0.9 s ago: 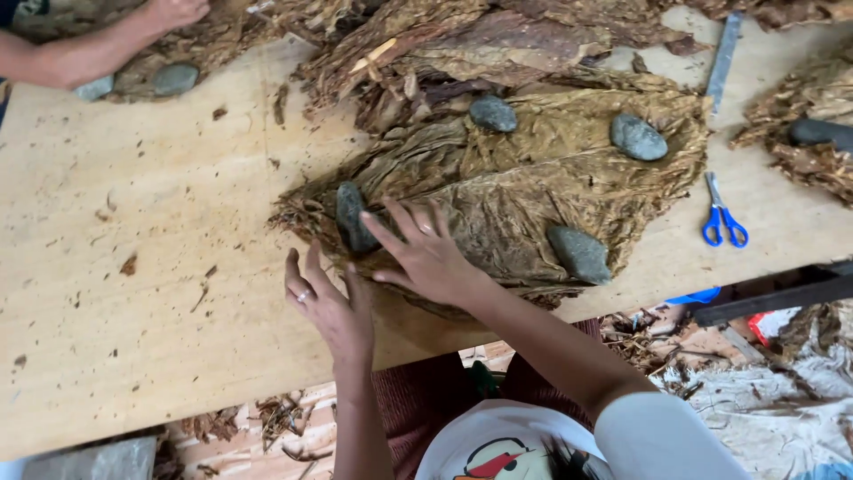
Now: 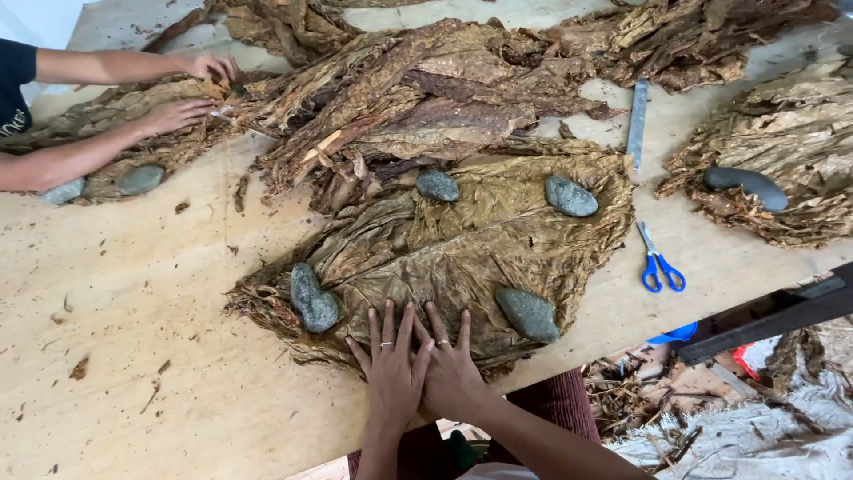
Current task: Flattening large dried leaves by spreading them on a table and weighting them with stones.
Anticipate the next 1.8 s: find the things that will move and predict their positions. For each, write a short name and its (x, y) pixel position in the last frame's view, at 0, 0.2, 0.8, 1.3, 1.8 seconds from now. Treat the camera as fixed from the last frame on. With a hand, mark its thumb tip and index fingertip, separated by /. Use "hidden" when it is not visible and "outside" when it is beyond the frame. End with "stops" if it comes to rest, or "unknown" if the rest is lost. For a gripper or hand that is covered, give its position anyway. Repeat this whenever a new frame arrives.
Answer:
left hand: (429, 341)/(411, 304) (426, 341)/(410, 304) (415, 355)/(400, 316) (414, 358)/(401, 317) (386, 346)/(376, 306)

